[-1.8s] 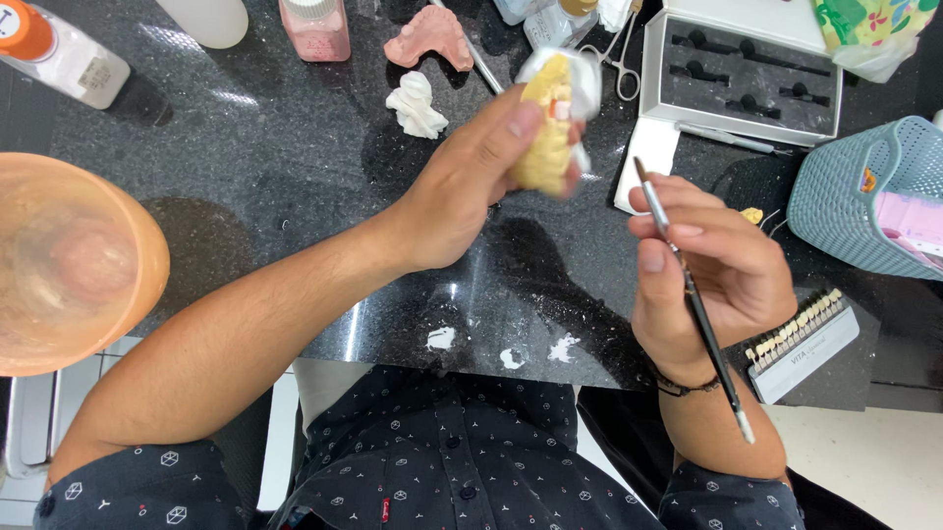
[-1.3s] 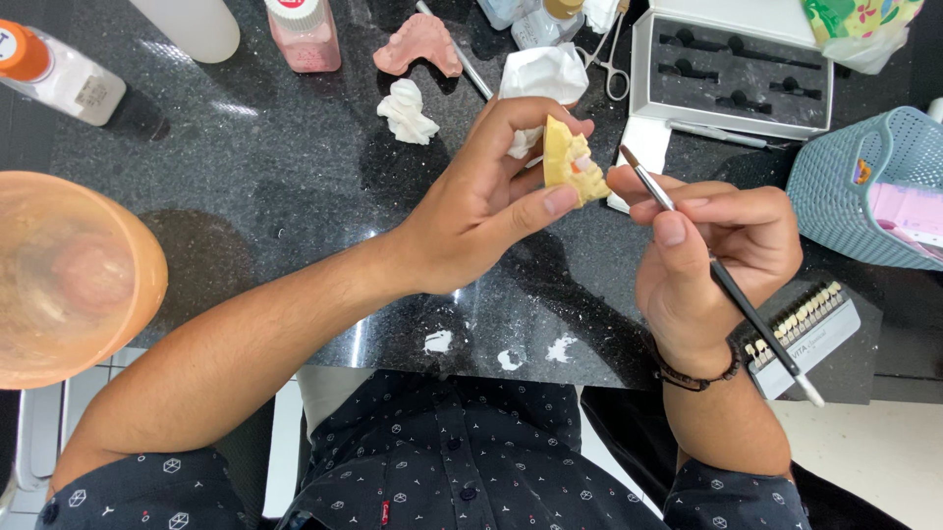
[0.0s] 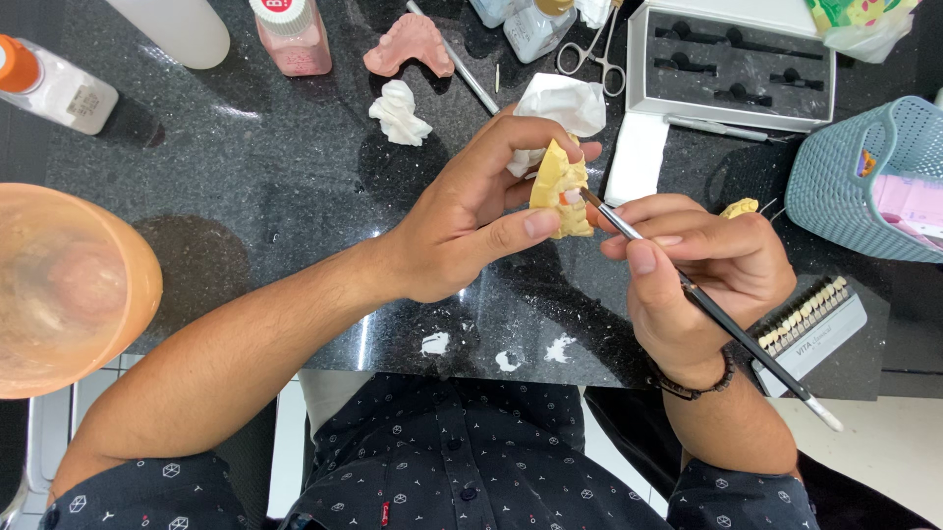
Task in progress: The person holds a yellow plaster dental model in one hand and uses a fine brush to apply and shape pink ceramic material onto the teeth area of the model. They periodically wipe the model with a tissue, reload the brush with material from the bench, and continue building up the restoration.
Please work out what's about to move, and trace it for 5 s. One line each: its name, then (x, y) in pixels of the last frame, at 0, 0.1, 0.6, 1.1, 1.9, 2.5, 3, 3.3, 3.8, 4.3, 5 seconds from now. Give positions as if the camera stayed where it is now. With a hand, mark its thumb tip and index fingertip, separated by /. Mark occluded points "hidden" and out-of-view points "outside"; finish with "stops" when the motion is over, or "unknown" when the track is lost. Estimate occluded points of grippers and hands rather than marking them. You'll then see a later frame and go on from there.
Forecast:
large yellow plaster dental model: (560, 188) (560, 188) (557, 189) (557, 189) (555, 190) (528, 229) (523, 250) (522, 249) (525, 247) (515, 227) (366, 88)
fine black-handled brush: (709, 306) (710, 308) (708, 312) (705, 314) (709, 314) (678, 334) (640, 341) (637, 342) (641, 340) (702, 324) (683, 261)
crumpled white tissue: (560, 106) (560, 106) (559, 106) (558, 107) (558, 109) (577, 207) (557, 263) (561, 261) (563, 258) (575, 247) (421, 52)
right hand: (640, 240)/(673, 246) (637, 240)/(671, 246) (635, 240)/(668, 246) (634, 245)/(668, 248) (653, 246)/(686, 246) (610, 290)/(639, 280) (581, 286)/(611, 274) (575, 287)/(604, 279) (580, 286)/(611, 274) (650, 251)/(691, 247) (646, 225)/(651, 213)

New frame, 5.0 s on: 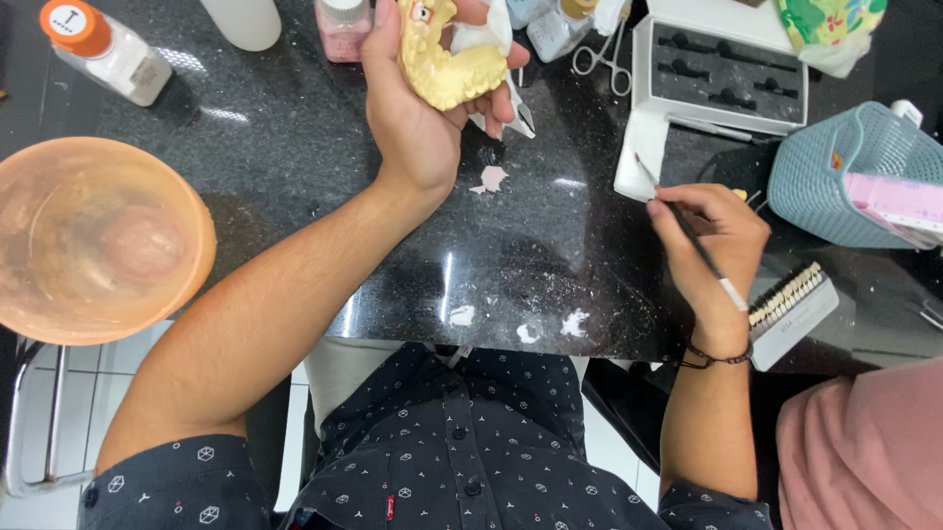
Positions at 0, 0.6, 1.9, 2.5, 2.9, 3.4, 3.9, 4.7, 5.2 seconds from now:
large yellow plaster dental model: (438, 62) (452, 65) (555, 185) (554, 195) stops
fine black-handled brush: (691, 234) (759, 248) (705, 263) (653, 269) (655, 271) (653, 275) (666, 282) stops
crumpled white tissue: (489, 32) (499, 44) (606, 201) (593, 207) stops
left hand: (378, 14)/(482, 25) (399, 13)/(499, 31) (546, 126)/(611, 174) (551, 115)/(610, 183) (556, 120)/(610, 181) stops
right hand: (658, 203)/(663, 192) (720, 207)/(716, 210) (651, 220)/(679, 206) (600, 217)/(638, 209) (605, 218)/(639, 211) (605, 219)/(638, 215) (617, 225)/(652, 223) stops

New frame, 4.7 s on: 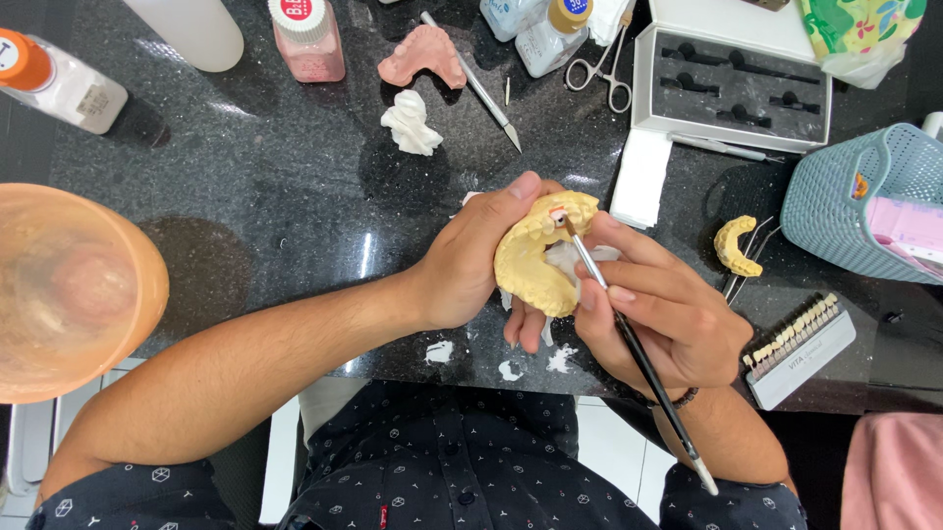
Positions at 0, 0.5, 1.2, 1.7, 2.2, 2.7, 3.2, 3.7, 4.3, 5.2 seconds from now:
large yellow plaster dental model: (528, 252) (528, 253) (527, 253) (527, 254) (526, 255) (527, 257) (525, 254) (526, 171) (578, 188) (574, 178)
fine black-handled brush: (639, 353) (641, 355) (635, 352) (633, 353) (635, 358) (652, 360) (644, 358) (707, 309) (657, 275) (655, 335)
crumpled white tissue: (566, 261) (568, 261) (565, 260) (563, 261) (564, 264) (566, 274) (561, 267) (564, 127) (535, 117) (518, 118)
left hand: (521, 174)/(588, 230) (523, 177)/(587, 234) (521, 176)/(589, 232) (520, 178)/(586, 235) (521, 179)/(586, 237) (525, 174)/(591, 247) (528, 174)/(590, 243) (491, 137)/(570, 124) (570, 229)/(573, 168) (571, 249)/(545, 128)
right hand: (588, 281)/(624, 285) (588, 284)/(624, 286) (582, 279)/(620, 284) (581, 282)/(620, 285) (580, 282)/(622, 287) (594, 280)/(628, 278) (582, 279)/(620, 277) (674, 285)/(667, 232) (570, 229)/(626, 195) (620, 284)/(650, 278)

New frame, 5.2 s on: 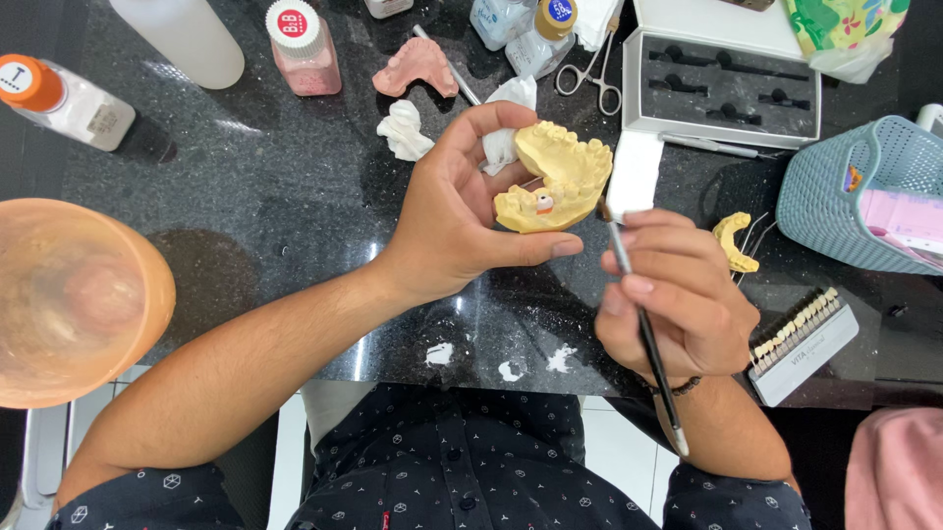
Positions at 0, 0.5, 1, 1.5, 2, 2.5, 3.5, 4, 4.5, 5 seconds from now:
large yellow plaster dental model: (563, 177) (569, 185) (563, 186) (409, 56) (453, 53) (462, 62) (550, 176) (549, 166) (576, 179) (577, 171)
fine black-handled brush: (645, 327) (645, 333) (645, 332) (634, 225) (610, 224) (605, 229) (650, 301) (650, 288) (677, 278) (666, 301)
crumpled white tissue: (507, 121) (513, 127) (506, 124) (344, 40) (382, 56) (389, 63) (505, 138) (486, 124) (489, 136) (511, 121)
left hand: (563, 246)/(534, 130) (568, 258)/(539, 135) (568, 261)/(530, 133) (448, 89)/(383, 15) (489, 102)/(416, 18) (497, 112)/(417, 13) (562, 237)/(546, 124) (561, 211)/(553, 111) (559, 233)/(556, 119) (566, 241)/(556, 119)
right hand: (610, 278)/(638, 271) (595, 271)/(630, 270) (601, 271)/(636, 269) (548, 201)/(568, 204) (522, 217)/(541, 219) (517, 219)/(535, 222) (609, 251)/(628, 243) (611, 243)/(630, 232) (645, 243)/(671, 230) (629, 256)/(648, 243)

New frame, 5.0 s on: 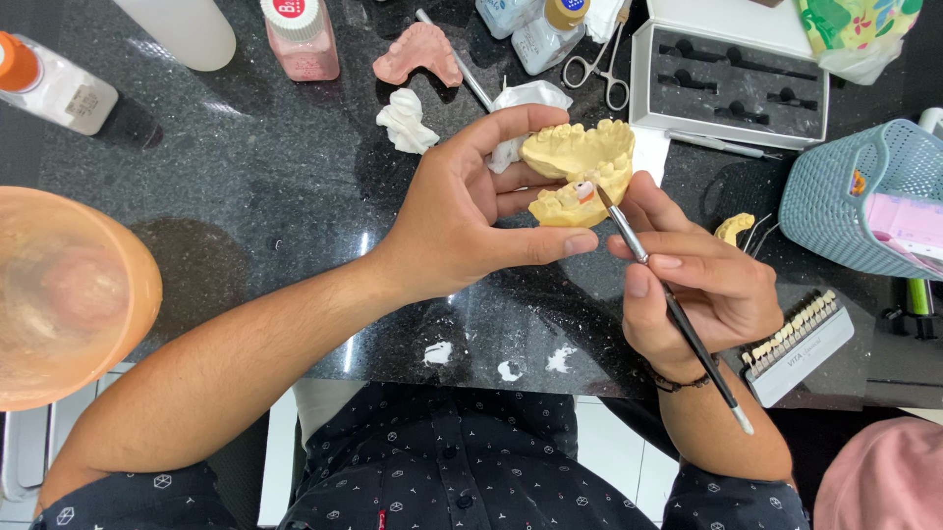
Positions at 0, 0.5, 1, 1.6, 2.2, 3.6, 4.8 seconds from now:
large yellow plaster dental model: (586, 172) (585, 174) (588, 176) (583, 176) (584, 175) (585, 179) (515, 62)
fine black-handled brush: (675, 309) (675, 308) (680, 318) (676, 320) (677, 317) (698, 324) (373, 268)
crumpled white tissue: (519, 118) (519, 117) (520, 117) (516, 116) (517, 115) (520, 116) (451, 44)
left hand: (573, 245)/(565, 117) (573, 247)/(566, 120) (574, 250)/(568, 119) (572, 250)/(566, 118) (572, 249)/(567, 116) (570, 248)/(569, 116) (518, 99)/(504, 13)
right hand: (638, 262)/(657, 249) (635, 256)/(653, 249) (638, 270)/(667, 258) (634, 263)/(657, 255) (637, 257)/(659, 250) (671, 259)/(695, 250) (323, 264)/(312, 239)

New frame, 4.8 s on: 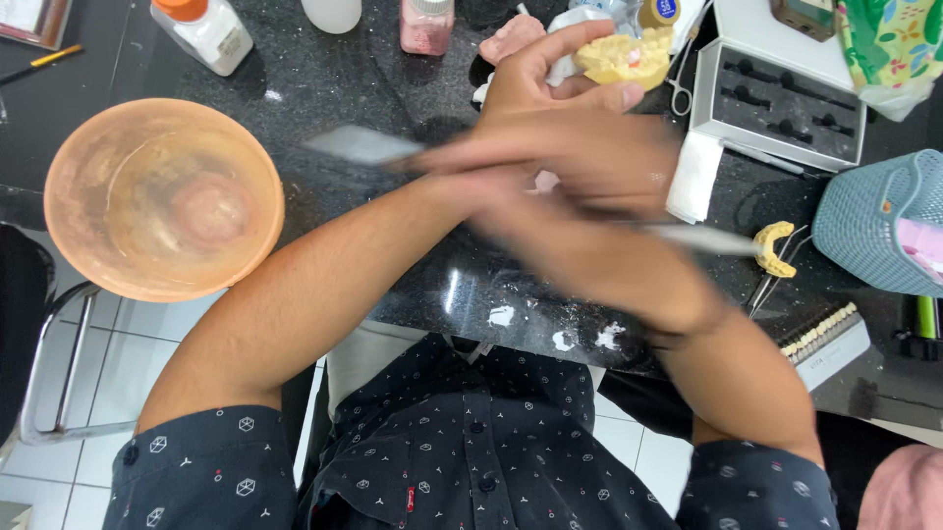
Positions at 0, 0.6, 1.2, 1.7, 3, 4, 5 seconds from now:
large yellow plaster dental model: (626, 59) (611, 50) (597, 41) (611, 42) (615, 47) (688, 186) (688, 188)
fine black-handled brush: (545, 199) (791, 263) (682, 201) (691, 208) (682, 207) (740, 302) (737, 306)
crumpled white tissue: (572, 37) (566, 97) (561, 90) (549, 51) (552, 55) (660, 120) (660, 120)
left hand: (630, 90)/(619, 17) (620, 79)/(613, 22) (605, 70)/(593, 19) (615, 83)/(598, 9) (617, 90)/(602, 11) (659, 241)/(683, 144) (659, 244)/(685, 146)
right hand: (503, 191)/(495, 170) (756, 253)/(758, 242) (622, 186)/(625, 183) (611, 189)/(622, 190) (603, 188)/(614, 189) (700, 273)/(732, 264) (703, 272)/(730, 265)

